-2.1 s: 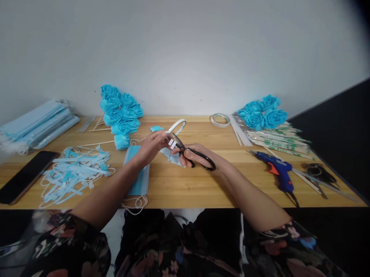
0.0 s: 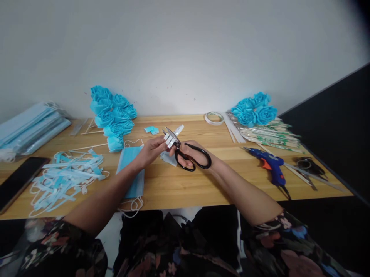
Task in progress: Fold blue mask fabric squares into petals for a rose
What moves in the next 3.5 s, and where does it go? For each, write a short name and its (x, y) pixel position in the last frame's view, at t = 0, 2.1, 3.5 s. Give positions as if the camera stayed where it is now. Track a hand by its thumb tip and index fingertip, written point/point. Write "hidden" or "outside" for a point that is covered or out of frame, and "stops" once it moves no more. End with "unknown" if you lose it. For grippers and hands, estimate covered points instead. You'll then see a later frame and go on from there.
black-handled scissors: (187, 152) (184, 154) (205, 160)
thin roll of white tape: (178, 131) (170, 130) (223, 145)
left hand: (172, 144)/(170, 151) (165, 137)/(166, 145) (205, 199)/(206, 192)
right hand: (180, 144)/(171, 156) (172, 159)/(166, 154) (209, 154)/(205, 156)

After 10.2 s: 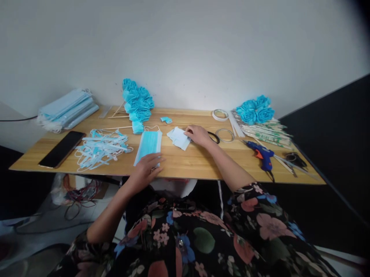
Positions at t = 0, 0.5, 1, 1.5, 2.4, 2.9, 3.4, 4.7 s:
blue face mask with ear loops: (149, 148) (154, 144) stops
light blue mask fabric square: (180, 137) (182, 130) (184, 128) (184, 128) (181, 124) (179, 124) (180, 127) (181, 122)
left hand: (161, 167)/(165, 160) (163, 160)/(166, 155) (165, 142)/(168, 134) (185, 125)/(181, 129) (180, 121)/(178, 130) (177, 121)/(177, 122) (178, 124)/(179, 123) (183, 129)/(181, 132)
right hand: (185, 133)/(186, 134) (189, 129)/(189, 130) (191, 127)/(190, 124) (191, 126)/(189, 121) (186, 122)/(190, 128) (186, 123)/(184, 123) (184, 124)/(184, 130) (185, 122)/(186, 124)

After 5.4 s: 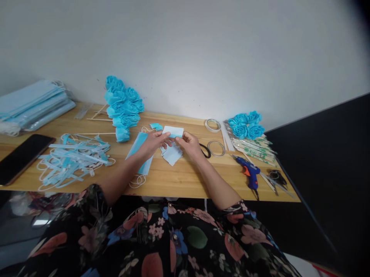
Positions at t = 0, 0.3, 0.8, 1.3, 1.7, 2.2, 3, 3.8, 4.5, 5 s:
right hand: (175, 138)/(177, 140) (178, 134)/(178, 142) (176, 136)/(181, 143) (176, 137)/(180, 143) (175, 137)/(177, 142) (176, 137)/(177, 141) (176, 137)/(178, 144) (181, 137)/(176, 128) (184, 134)/(178, 127) (180, 136)/(178, 127)

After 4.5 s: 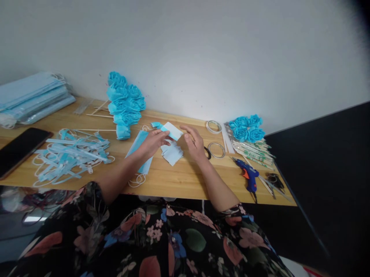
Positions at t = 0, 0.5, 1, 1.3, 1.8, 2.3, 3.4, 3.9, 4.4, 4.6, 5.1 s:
left hand: (170, 133)/(170, 134) (171, 135)/(172, 138) (172, 134)/(170, 138) (172, 134)/(171, 141) (174, 136)/(172, 142) (173, 134)/(171, 142) (174, 136)/(172, 143) (174, 135)/(173, 143) (173, 135)/(172, 143) (171, 133)/(170, 139) (173, 134)/(170, 140)
right hand: (186, 134)/(180, 127) (182, 136)/(180, 127) (178, 141)/(170, 139) (177, 140)/(172, 140) (177, 138)/(179, 139) (176, 140)/(177, 139) (176, 138)/(177, 128) (178, 138)/(177, 129) (176, 139)/(176, 128) (179, 137)/(179, 125) (178, 140)/(172, 139)

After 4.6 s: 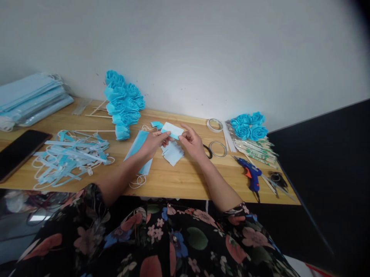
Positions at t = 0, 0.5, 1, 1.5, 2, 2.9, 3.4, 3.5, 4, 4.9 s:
light blue mask fabric square: (172, 131) (173, 132) (173, 133) (176, 133) (177, 134) (174, 132) (176, 133) (175, 133) (178, 136) (179, 140)
left hand: (171, 132)/(170, 139) (173, 133)/(171, 140) (174, 136)/(171, 143) (177, 140)/(172, 145) (173, 134)/(171, 140) (172, 133)/(170, 140) (174, 135)/(171, 141) (174, 136)/(171, 141) (175, 139)/(171, 143) (175, 139)/(172, 147)
right hand: (179, 137)/(179, 125) (179, 140)/(173, 139) (178, 139)/(178, 139) (178, 137)/(178, 128) (173, 141)/(176, 137) (179, 136)/(180, 135) (177, 139)/(178, 141) (177, 138)/(179, 140) (175, 141)/(176, 131) (176, 139)/(180, 141)

